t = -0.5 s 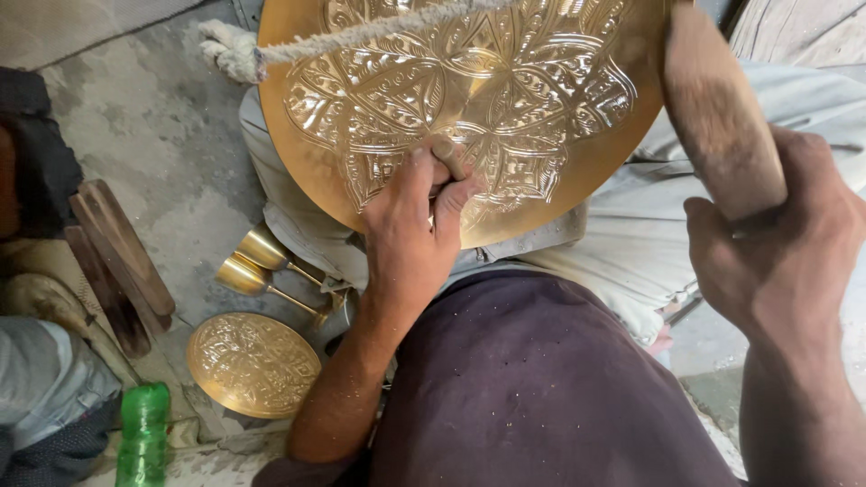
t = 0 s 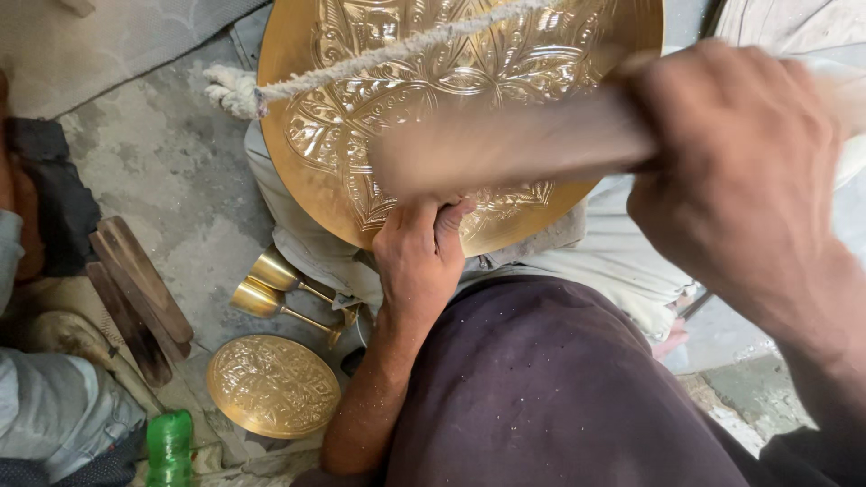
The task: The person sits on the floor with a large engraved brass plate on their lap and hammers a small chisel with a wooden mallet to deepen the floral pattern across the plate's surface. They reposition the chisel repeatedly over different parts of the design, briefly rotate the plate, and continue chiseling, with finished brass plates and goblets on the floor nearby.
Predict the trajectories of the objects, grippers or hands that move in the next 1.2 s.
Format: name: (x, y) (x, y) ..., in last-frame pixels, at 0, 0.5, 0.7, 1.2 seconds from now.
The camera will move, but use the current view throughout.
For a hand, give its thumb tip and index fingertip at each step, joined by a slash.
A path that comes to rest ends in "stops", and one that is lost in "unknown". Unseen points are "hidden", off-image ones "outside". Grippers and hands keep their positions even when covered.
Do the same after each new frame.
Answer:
wooden mallet: (568, 138) (559, 78) (580, 56) (605, 79)
small chisel: (439, 176) (441, 181) (450, 183) (472, 175)
left hand: (468, 196)/(452, 198) (474, 193)/(452, 197) (476, 196)/(456, 196) (488, 196)/(472, 184)
right hand: (654, 122)/(660, 84) (675, 100)/(640, 57) (671, 115)/(634, 41) (669, 121)/(679, 55)

